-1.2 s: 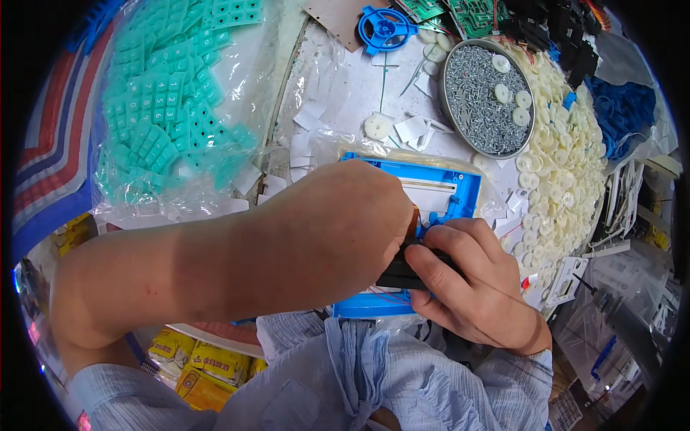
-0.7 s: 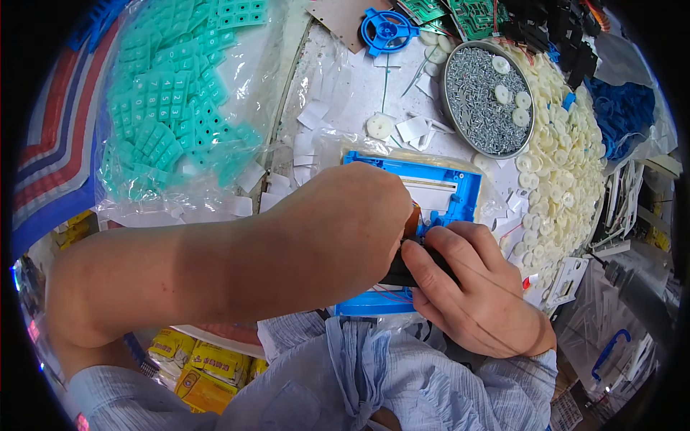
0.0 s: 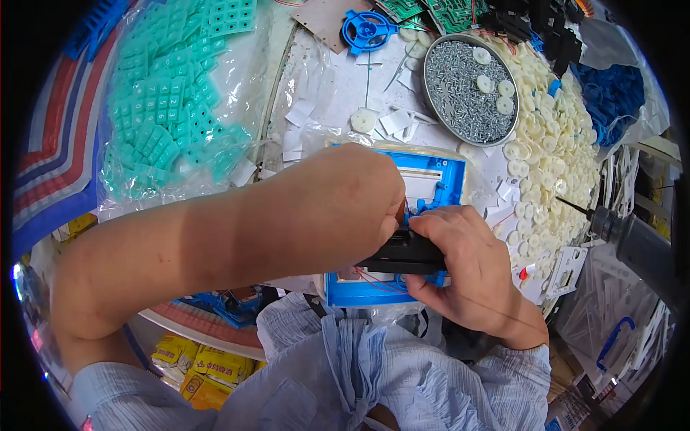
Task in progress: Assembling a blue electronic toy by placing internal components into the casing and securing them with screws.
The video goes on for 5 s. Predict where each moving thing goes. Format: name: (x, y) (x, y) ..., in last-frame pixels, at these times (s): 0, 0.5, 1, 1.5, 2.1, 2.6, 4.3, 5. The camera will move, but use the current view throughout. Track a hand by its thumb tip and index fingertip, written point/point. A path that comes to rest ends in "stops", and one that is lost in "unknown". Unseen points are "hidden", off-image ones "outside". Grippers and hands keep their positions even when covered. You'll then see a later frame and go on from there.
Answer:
black plastic mechanism: (401, 252) (393, 245) (390, 228) (390, 228) (401, 237) (404, 244) (403, 239) (403, 180)
gray electric screwdriver: (641, 248) (641, 248) (656, 302) outside (578, 403) (546, 394) (531, 392) hidden
left hand: (382, 218)/(367, 219) (469, 98)/(457, 89) (475, 102)/(457, 87) (394, 272)/(404, 270) (371, 268)/(378, 230) (373, 274)/(381, 234) (382, 272)/(388, 235) (352, 225)/(337, 132)

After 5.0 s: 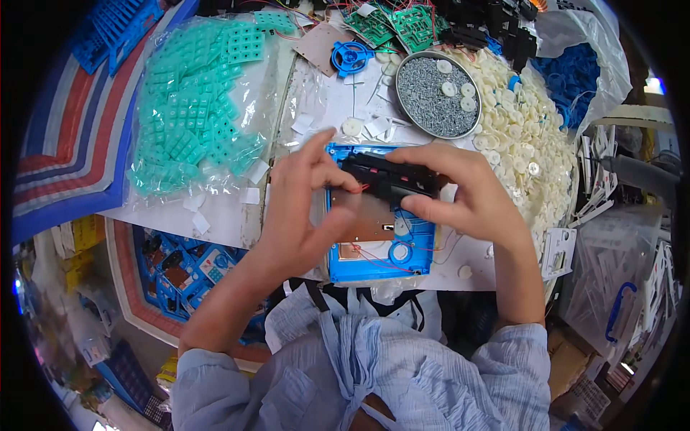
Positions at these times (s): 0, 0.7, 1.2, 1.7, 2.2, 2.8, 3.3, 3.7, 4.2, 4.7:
black plastic mechanism: (390, 178) (379, 164) (390, 167) (411, 169) (380, 170) (377, 163) (377, 163) (377, 163) (400, 170) (397, 167)
gray electric screwdriver: (649, 178) (649, 178) (649, 178) (615, 199) (604, 199) (611, 201) (608, 186) (590, 249) (573, 165) (560, 131)
left hand: (348, 204)/(333, 132) (364, 216)/(371, 163) (368, 216)/(375, 169) (397, 194)/(405, 180) (368, 205)/(362, 195) (430, 109)/(424, 103) (467, 141)/(459, 132) (422, 207)/(422, 201) (395, 189)/(401, 162) (394, 182)/(400, 136)
right hand: (408, 199)/(395, 155) (414, 181)/(409, 156) (440, 184)/(424, 143) (586, 222)/(583, 129) (568, 212)/(563, 120) (621, 234)/(624, 138) (599, 175)/(613, 110) (582, 278)/(599, 220) (484, 129)/(517, 130) (461, 124)/(486, 94)

